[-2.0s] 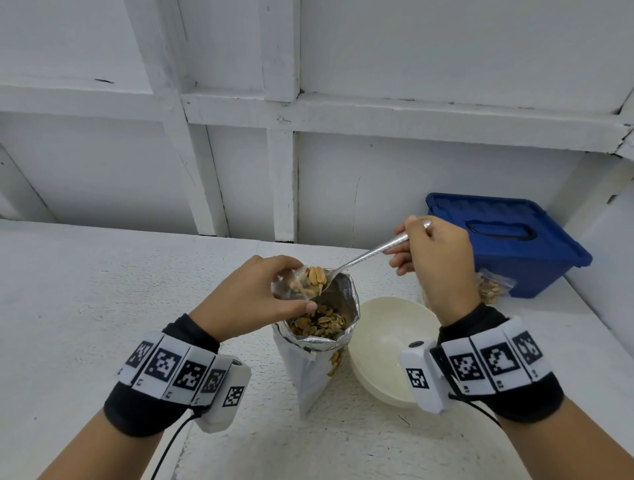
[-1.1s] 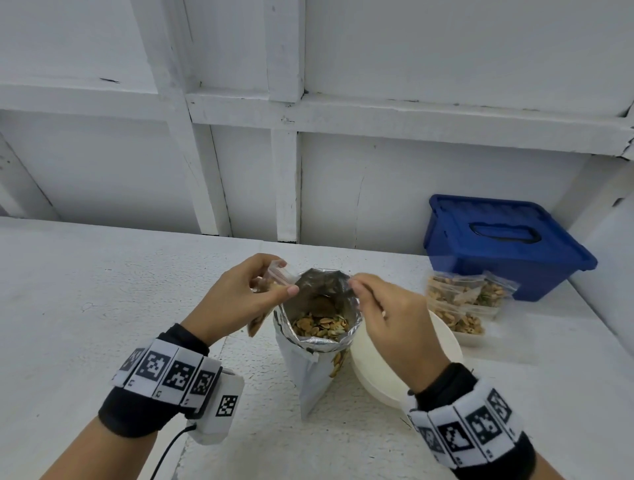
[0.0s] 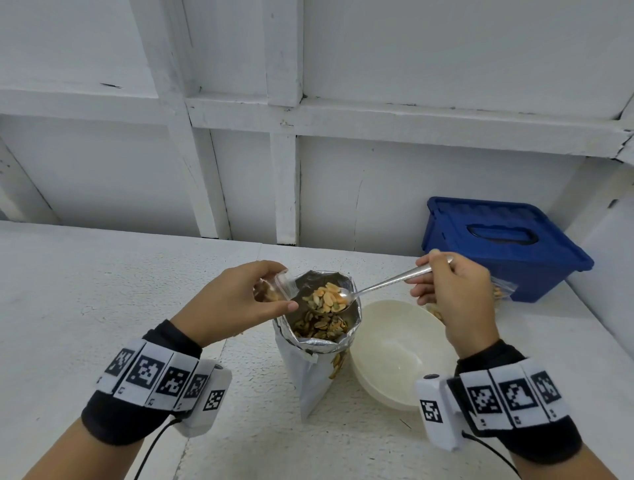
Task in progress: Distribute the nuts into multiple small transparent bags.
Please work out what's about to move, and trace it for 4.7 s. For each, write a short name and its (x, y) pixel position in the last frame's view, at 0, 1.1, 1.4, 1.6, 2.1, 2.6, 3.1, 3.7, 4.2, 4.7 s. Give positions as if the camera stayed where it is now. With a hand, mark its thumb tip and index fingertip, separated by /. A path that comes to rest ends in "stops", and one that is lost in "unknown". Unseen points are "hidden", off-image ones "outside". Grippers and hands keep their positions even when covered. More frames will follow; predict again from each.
metal spoon: (381, 284) (375, 260) (347, 313) (346, 318) stops
small transparent zip bag: (275, 288) (268, 284) (281, 263) (304, 258) (332, 264) (419, 239) (519, 292) (498, 300) stops
left hand: (300, 303)/(291, 266) (299, 271)/(286, 249) (297, 242)/(289, 230) (320, 244)/(301, 232) (317, 238)/(323, 244) (280, 244)/(284, 244) (263, 330)/(254, 305) stops
right hand: (436, 249)/(416, 262) (420, 215)/(407, 224) (359, 280)/(366, 289) (333, 279)/(347, 269) (334, 258)/(328, 248) (445, 214)/(433, 211) (542, 286)/(533, 285) (509, 297)/(504, 297) (478, 307)/(485, 289) (389, 364)/(392, 357)

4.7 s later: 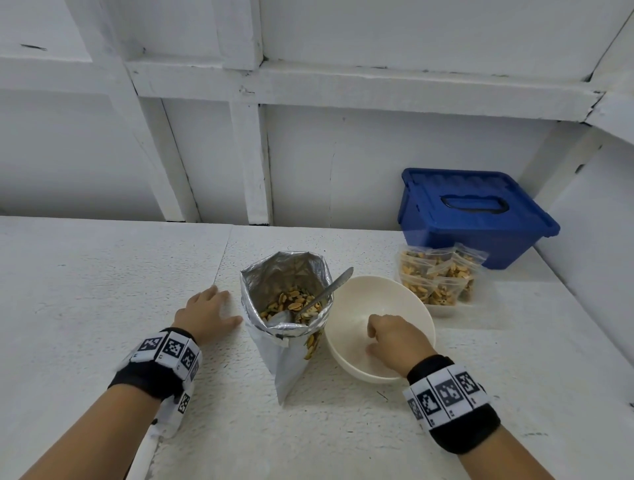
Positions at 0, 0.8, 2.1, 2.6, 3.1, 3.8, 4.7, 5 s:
metal spoon: (314, 302) (314, 302) (314, 302) (314, 302) (313, 294) (312, 297) (346, 272) (353, 257)
small transparent zip bag: hidden (364, 231) (296, 261) (282, 266) (242, 278) (245, 282) (243, 287) (253, 287)
left hand: (241, 316)/(227, 287) (236, 232)/(237, 219) (323, 299)/(309, 212) (308, 290)/(301, 250) (266, 294)/(265, 262) (264, 303)/(264, 265) (257, 318)/(263, 258) (274, 316)/(275, 259)
right hand: (366, 339)/(368, 332) (382, 233)/(383, 236) (325, 258)/(292, 252) (316, 252)/(296, 242) (323, 268)/(315, 273) (311, 273)/(305, 281) (398, 234)/(380, 246) (412, 220)/(391, 233)

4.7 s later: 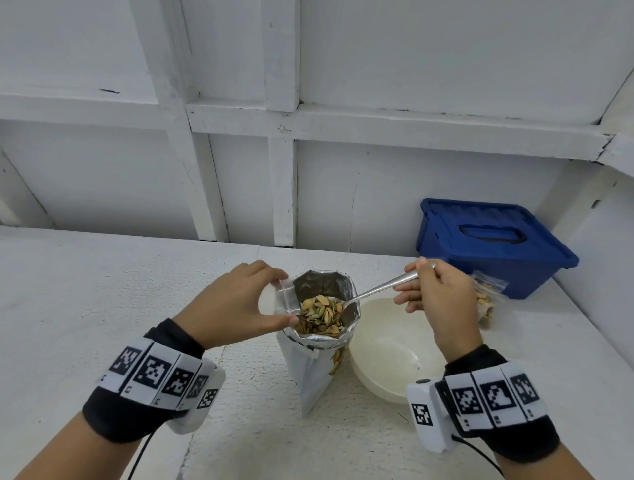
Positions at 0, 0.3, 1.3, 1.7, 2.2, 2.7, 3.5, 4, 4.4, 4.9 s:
metal spoon: (372, 291) (380, 277) (348, 249) (381, 239) (343, 303) (340, 313) (377, 284) (375, 274) (360, 266) (363, 228)
small transparent zip bag: (282, 298) (291, 299) (306, 287) (277, 277) (282, 286) (282, 288) (279, 290) (299, 296) (308, 294) (288, 282)
left hand: (299, 324)/(297, 274) (313, 323)/(307, 276) (330, 307)/(318, 261) (297, 282)/(290, 256) (303, 292)/(294, 266) (308, 292)/(295, 266) (301, 312)/(297, 267) (320, 317)/(316, 271) (330, 316)/(326, 273) (307, 292)/(298, 264)
right hand: (421, 257)/(405, 268) (435, 245)/(415, 256) (379, 200)/(367, 215) (432, 198)/(414, 207) (345, 293)/(335, 295) (354, 285)/(344, 298) (431, 250)/(412, 263) (425, 238)/(408, 250) (401, 229)/(384, 240) (406, 179)/(386, 185)

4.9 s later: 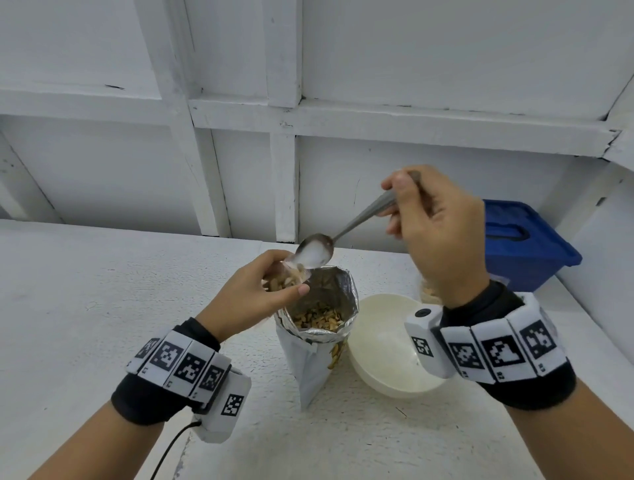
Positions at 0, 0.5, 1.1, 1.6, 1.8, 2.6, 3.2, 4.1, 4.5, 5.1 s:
metal spoon: (358, 220) (348, 295) (356, 299) (383, 267) (377, 259) (372, 217) (431, 325) (420, 351) stops
small transparent zip bag: (287, 276) (262, 263) (276, 282) (283, 288) (291, 287) (281, 283) (278, 277) (341, 267) (349, 288) (497, 291)
left hand: (305, 286)/(297, 258) (292, 270)/(279, 244) (294, 291)/(290, 260) (303, 306)/(297, 262) (316, 304)/(306, 258) (308, 281)/(298, 254) (293, 263)/(292, 242) (368, 268)/(343, 247) (339, 255)/(349, 259) (223, 302)/(224, 302)
right hand: (402, 173)/(383, 179) (356, 278)/(347, 281) (395, 262)/(379, 275) (442, 232)/(422, 245) (435, 224)/(416, 236) (437, 178)/(414, 183) (483, 307)/(469, 307) (342, 290)/(347, 272) (361, 270)/(357, 263) (512, 276)/(506, 277)

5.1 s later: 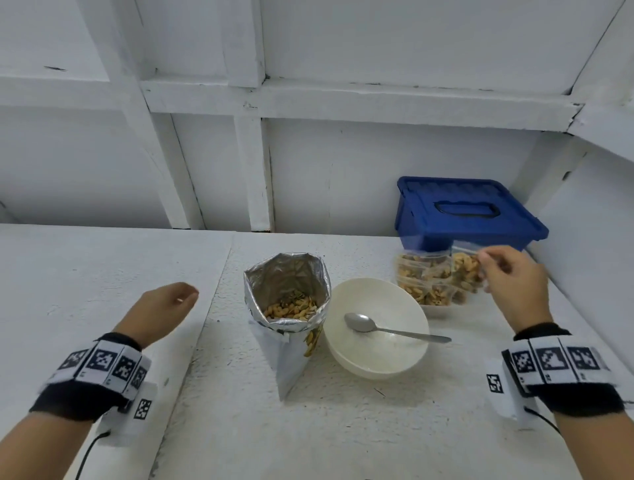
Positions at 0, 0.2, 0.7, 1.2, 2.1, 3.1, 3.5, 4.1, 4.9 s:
small transparent zip bag: (468, 268) (463, 280) (452, 297) (446, 296) stops
left hand: (193, 297)/(195, 296) (184, 325)/(187, 316) (188, 329)/(193, 313) (181, 328)/(184, 314) (136, 351)/(145, 334) (155, 347)/(158, 326) (215, 318)/(213, 295) (237, 325)/(236, 309) (244, 319)/(235, 313)
right hand: (481, 253)/(475, 254) (480, 272)/(476, 273) (471, 294)/(468, 293) (448, 290)/(444, 287) (159, 381)/(164, 375) (136, 353)/(136, 358) (305, 261)/(302, 268) (448, 292)/(446, 297) (436, 284)/(432, 289)

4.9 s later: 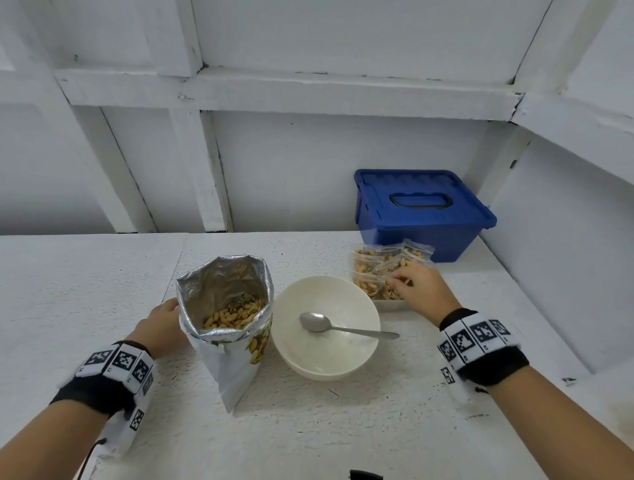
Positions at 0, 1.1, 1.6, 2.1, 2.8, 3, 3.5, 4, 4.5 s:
metal spoon: (349, 330) (349, 330) (349, 330) (349, 330) (349, 330) (349, 330) (344, 327) (242, 255) (206, 306)
small transparent zip bag: hidden hidden (320, 283) (221, 270) (210, 291) (174, 299) (175, 302) (153, 310) (161, 313)
left hand: (193, 327)/(184, 321) (198, 326)/(191, 307) (162, 276)/(166, 267) (251, 302)/(237, 234) (226, 314)/(224, 268) (201, 319)/(197, 277) (195, 331)/(195, 274) (179, 337)/(181, 290) (185, 344)/(188, 289)
right hand: (388, 278)/(386, 284) (302, 357)/(300, 333) (321, 262)/(309, 275) (236, 276)/(227, 266) (249, 286)/(230, 273) (329, 288)/(328, 272) (360, 316)/(360, 309) (332, 219)/(315, 223) (234, 287)/(237, 298)

